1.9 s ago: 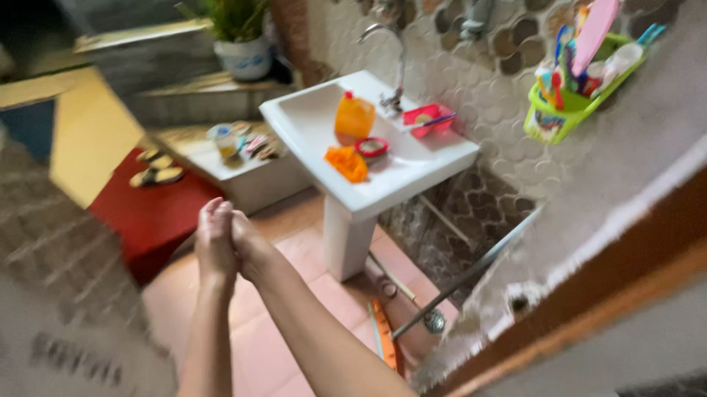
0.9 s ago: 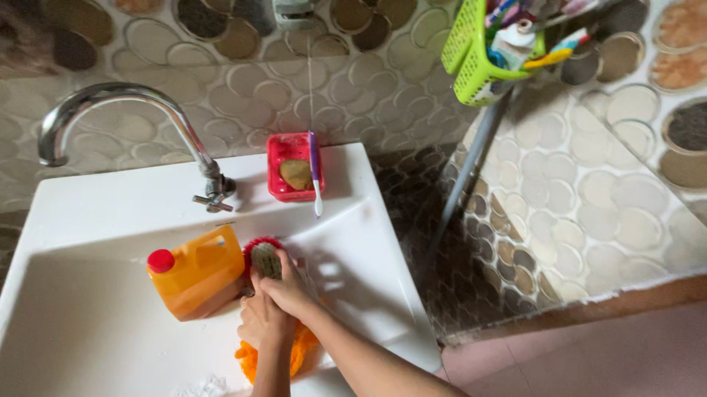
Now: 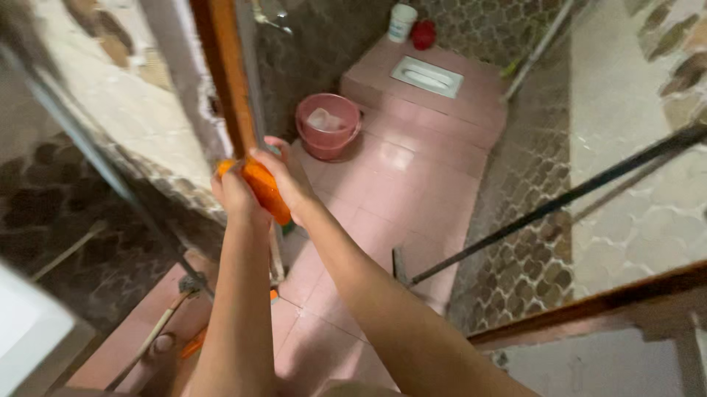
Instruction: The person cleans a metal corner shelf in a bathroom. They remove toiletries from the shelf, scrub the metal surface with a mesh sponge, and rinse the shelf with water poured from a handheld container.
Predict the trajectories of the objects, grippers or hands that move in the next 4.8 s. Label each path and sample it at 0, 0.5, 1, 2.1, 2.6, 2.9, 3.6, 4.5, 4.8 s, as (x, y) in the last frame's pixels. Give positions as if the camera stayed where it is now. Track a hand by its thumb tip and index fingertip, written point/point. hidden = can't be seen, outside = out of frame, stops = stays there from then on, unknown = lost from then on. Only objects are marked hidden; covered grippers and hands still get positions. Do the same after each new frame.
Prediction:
orange mesh sponge: (261, 187) (418, 131) (429, 60) outside outside outside outside outside outside
left hand: (237, 163)/(228, 160) (395, 110)/(389, 124) (437, 24)/(432, 34) outside outside outside outside outside outside
right hand: (260, 148)/(264, 140) (417, 113)/(427, 100) (430, 55)/(435, 37) outside outside outside outside outside outside

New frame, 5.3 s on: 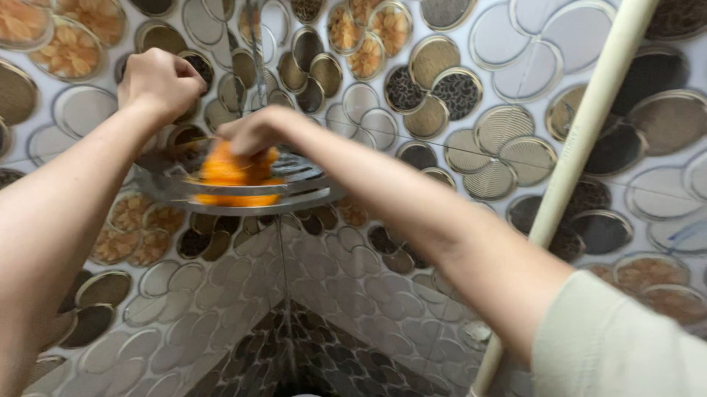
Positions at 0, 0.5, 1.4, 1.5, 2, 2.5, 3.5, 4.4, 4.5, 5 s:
orange mesh sponge: (236, 174) (199, 164) (246, 177) (324, 161) (277, 153) (284, 166) (212, 169) (221, 159) (223, 160) (302, 176)
left hand: (195, 83)/(196, 78) (219, 91)/(215, 85) (224, 106)/(219, 104) (248, 108)/(244, 106) (268, 172)/(293, 118) (329, 151)/(326, 150) (224, 186)/(249, 174) (228, 168)/(235, 178) (235, 169)/(237, 181) (374, 183)/(364, 185)
right hand: (247, 165)/(231, 173) (185, 163)/(162, 153) (241, 156)/(224, 148) (276, 154)/(257, 141) (308, 136)/(298, 128) (300, 103)/(285, 100) (220, 112)/(208, 111) (210, 121)/(205, 119) (222, 121)/(214, 124) (279, 106)/(272, 111)

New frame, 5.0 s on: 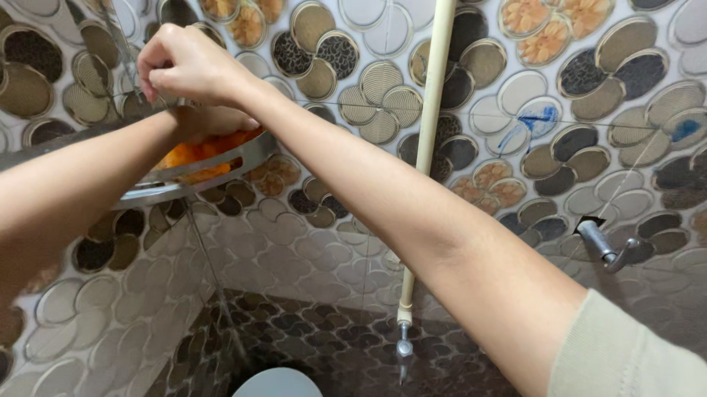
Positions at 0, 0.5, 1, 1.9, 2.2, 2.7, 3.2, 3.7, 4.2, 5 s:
orange mesh sponge: (204, 154) (97, 157) (105, 171) (87, 168) (147, 139) (151, 147) (221, 145) (156, 146) (226, 150) (215, 148)
left hand: (281, 148)/(272, 152) (97, 152)/(95, 165) (95, 84)/(116, 84) (80, 51)/(106, 53) (92, 68)/(114, 68) (132, 64)/(143, 55) (208, 64)/(211, 68) (140, 63)/(139, 68) (176, 52)/(171, 56) (212, 53)/(209, 62)
right hand: (161, 80)/(154, 88) (77, 130)/(70, 131) (66, 165)/(23, 157) (60, 167)/(34, 155) (144, 127)/(133, 103) (138, 126)/(127, 119) (246, 128)/(223, 131) (153, 141)/(129, 137) (215, 134)/(205, 122) (190, 132)/(192, 121)

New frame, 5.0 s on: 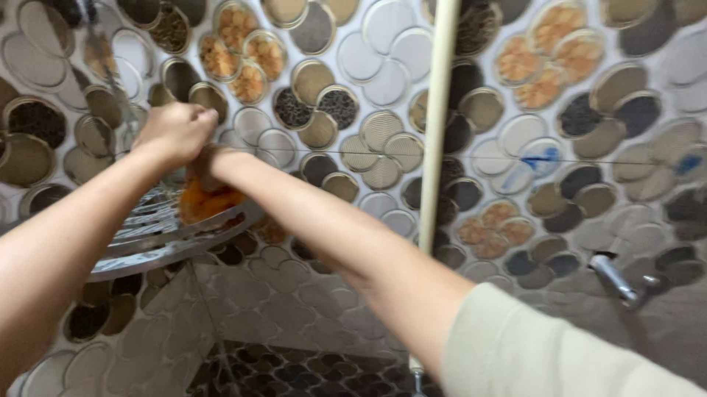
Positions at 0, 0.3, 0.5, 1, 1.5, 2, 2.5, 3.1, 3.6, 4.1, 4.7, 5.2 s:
orange mesh sponge: (210, 201) (194, 218) (130, 242) (200, 200) hidden hidden hidden hidden hidden hidden hidden hidden
pale pink plastic mug: hidden hidden hidden hidden outside outside outside outside outside outside outside (643, 333)
left hand: (208, 113)/(206, 120) (208, 146)/(204, 155) (129, 146)/(127, 153) (166, 171)/(170, 174) (372, 293)/(390, 258) outside outside outside outside outside outside (621, 278)/(606, 282)
right hand: (184, 187)/(186, 175) (187, 192)/(199, 179) (121, 213)/(145, 199) (170, 184)/(170, 156) (404, 307)/(400, 297) outside outside outside outside outside outside outside

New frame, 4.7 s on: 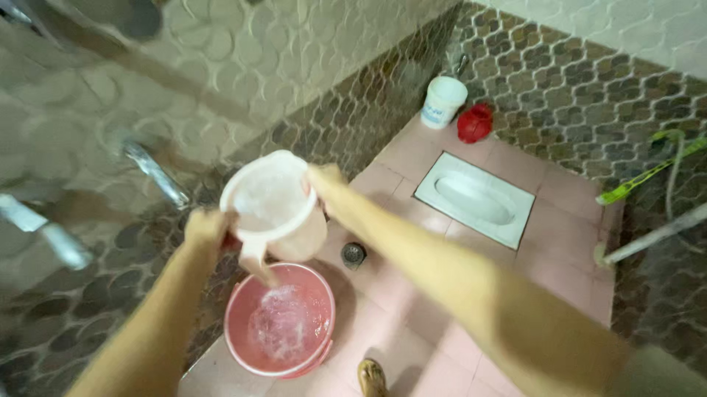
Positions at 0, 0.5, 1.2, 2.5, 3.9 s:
pale pink plastic mug: (276, 212) (196, 93) hidden hidden hidden
left hand: (234, 213)/(234, 223) (108, 31)/(104, 48) unknown
right hand: (306, 187)/(307, 184) (225, 16)/(224, 26) unknown

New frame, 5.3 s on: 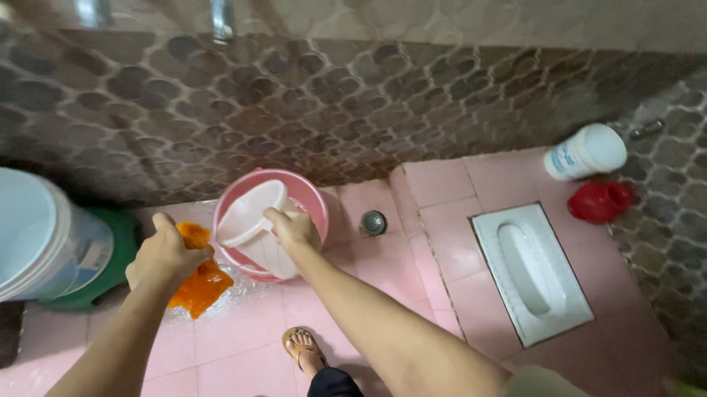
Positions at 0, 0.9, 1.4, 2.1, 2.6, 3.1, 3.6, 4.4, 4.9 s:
orange mesh sponge: (197, 276) (252, 233) (205, 215) outside hidden hidden hidden hidden hidden
pale pink plastic mug: (260, 229) (276, 238) (276, 238) (276, 238) hidden hidden hidden hidden hidden
left hand: (212, 253)/(168, 231) (261, 218)/(221, 197) (188, 175)/(157, 179) outside unknown
right hand: (266, 213)/(272, 225) (272, 178)/(263, 168) (202, 201)/(195, 182) outside unknown

